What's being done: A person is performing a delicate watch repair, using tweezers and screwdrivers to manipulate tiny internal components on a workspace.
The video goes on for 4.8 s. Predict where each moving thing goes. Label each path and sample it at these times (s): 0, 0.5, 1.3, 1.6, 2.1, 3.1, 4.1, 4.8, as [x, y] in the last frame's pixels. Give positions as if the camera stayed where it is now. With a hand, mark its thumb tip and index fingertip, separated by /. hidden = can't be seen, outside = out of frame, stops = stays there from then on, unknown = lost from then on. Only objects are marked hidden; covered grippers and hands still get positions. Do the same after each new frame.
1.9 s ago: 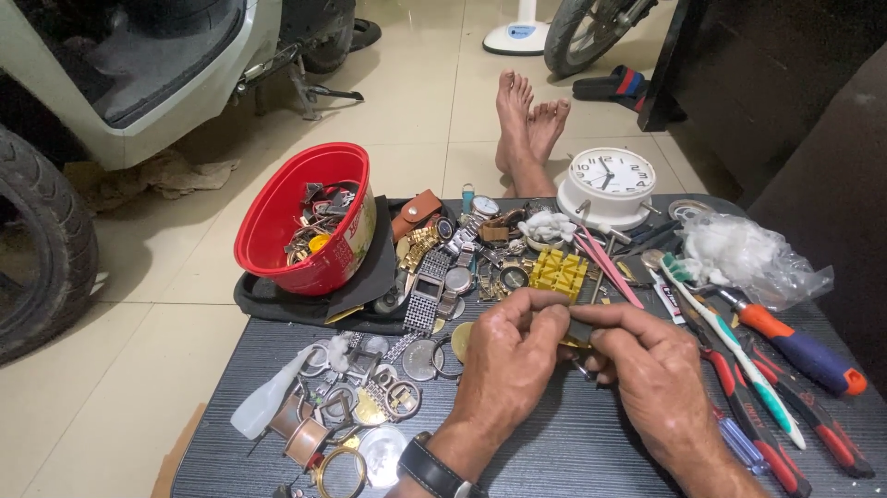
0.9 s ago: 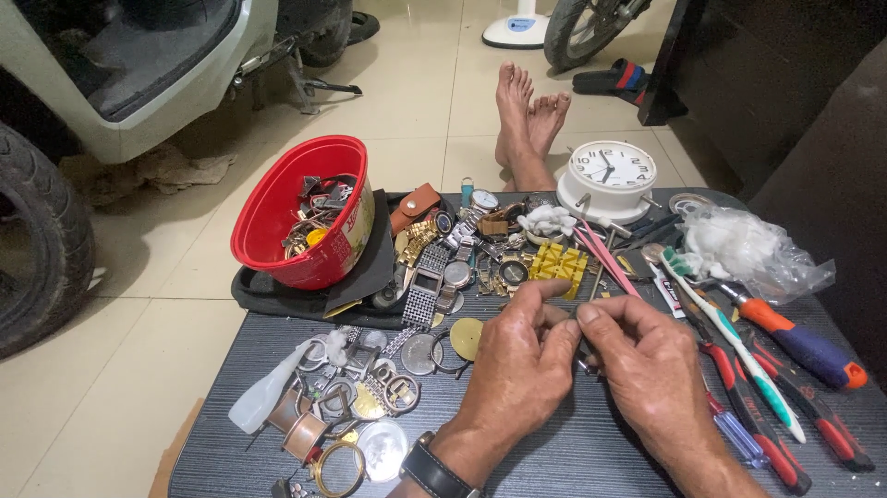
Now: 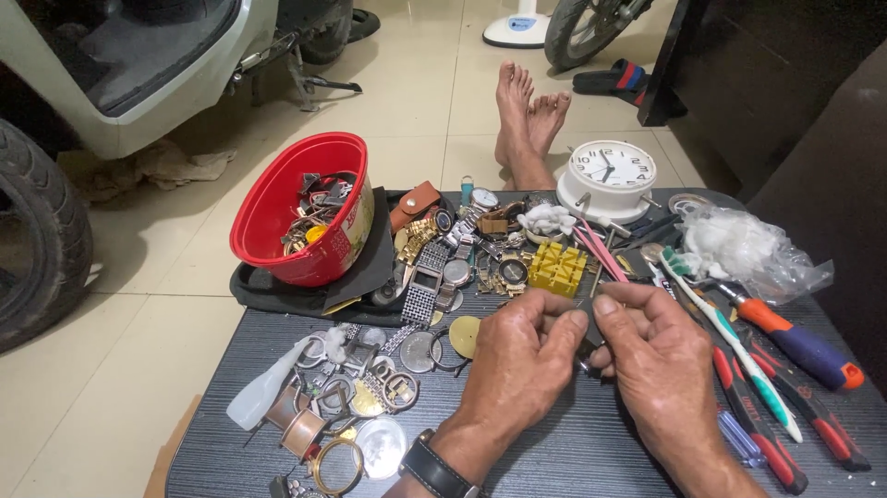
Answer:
small dark sandpaper piece: [590, 326] [582, 320] [579, 323] [580, 325] [576, 314] [578, 331] [575, 332] [580, 322]
left hand: [578, 323]/[578, 323] [562, 324]/[561, 285] [561, 322]/[552, 274] [565, 315]/[575, 318] [565, 318]/[569, 315] [561, 313]/[567, 323] [560, 309]/[565, 317] [326, 455]/[299, 416]
right hand: [601, 313]/[601, 295] [591, 314]/[586, 299] [587, 313]/[583, 327] [590, 315]/[584, 331] [589, 314]/[585, 312] [586, 314]/[580, 320] [582, 320]/[577, 315] [581, 321]/[578, 317]

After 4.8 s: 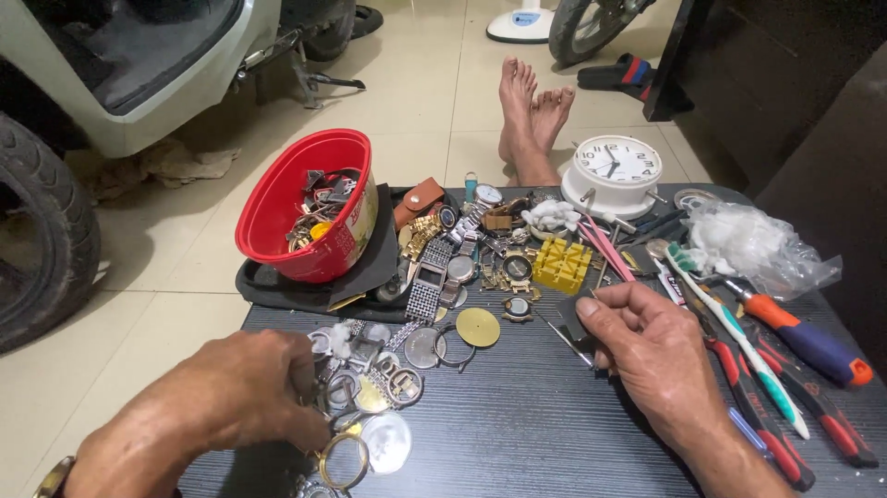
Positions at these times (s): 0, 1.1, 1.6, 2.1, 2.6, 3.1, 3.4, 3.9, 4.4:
small dark sandpaper piece: [582, 315] [571, 329] [570, 313] [566, 317] [553, 305] [568, 307] [571, 310] [564, 315] [560, 324]
rose-gold rectangular watch case back: hidden [539, 319] [543, 316] [546, 320] [539, 316] [558, 304] [562, 308] [556, 319] [555, 320]
left hand: [329, 450]/[301, 412] [538, 342]/[533, 300] [548, 339]/[555, 302] [546, 337]/[546, 301] [530, 353]/[538, 302] [552, 331]/[559, 283] [555, 337]/[555, 283] [548, 347]/[555, 296] [556, 320]/[568, 307]
right hand: [583, 315]/[581, 311] [579, 324]/[575, 317] [571, 322]/[572, 314] [571, 314]/[573, 309] [563, 327]/[560, 301] [575, 312]/[571, 292] [582, 310]/[581, 293] [572, 327]/[564, 307] [570, 338]/[562, 314]

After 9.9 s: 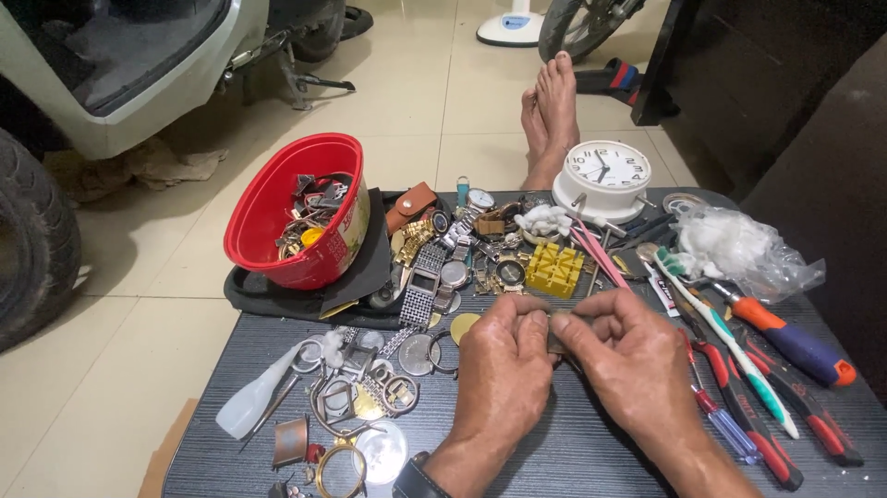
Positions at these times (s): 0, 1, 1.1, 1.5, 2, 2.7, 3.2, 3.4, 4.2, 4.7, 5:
rose-gold rectangular watch case back: [549, 333] [546, 329] [551, 335] [547, 329] [546, 319] [548, 319] [550, 321] [534, 311] [545, 321] stops
left hand: [544, 324]/[552, 313] [540, 322]/[546, 310] [541, 323]/[549, 312] [539, 322]/[545, 308] [540, 333]/[550, 293] [540, 332]/[542, 280] [548, 330]/[553, 314] [540, 326]/[528, 276] [540, 325]/[556, 308] stops

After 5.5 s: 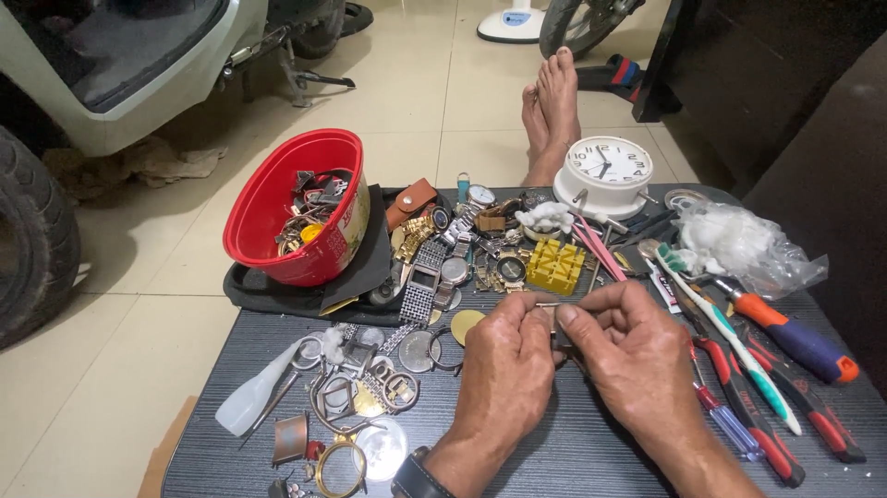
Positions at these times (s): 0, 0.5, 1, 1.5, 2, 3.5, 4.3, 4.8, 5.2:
rose-gold rectangular watch case back: [547, 317] [548, 317] [548, 318] [556, 312] [553, 321] [557, 311] [558, 311] [562, 311] [565, 306]

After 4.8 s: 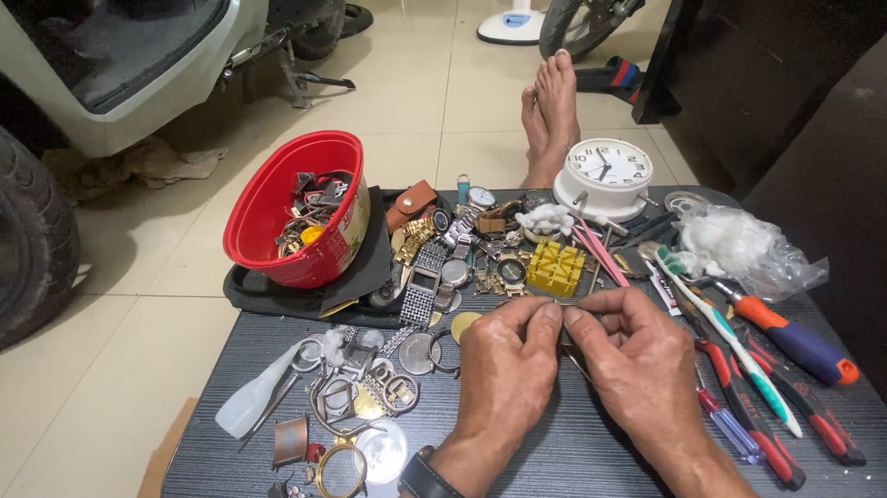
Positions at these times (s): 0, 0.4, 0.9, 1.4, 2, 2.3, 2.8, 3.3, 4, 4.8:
left hand: [552, 316]/[561, 310] [551, 316]/[563, 313] [549, 318]/[562, 312] [550, 318]/[562, 314] [545, 321]/[545, 288] [549, 310]/[556, 316] [540, 311]/[544, 305] [545, 322]/[553, 309] [552, 311]/[557, 316] [543, 313]/[543, 285]

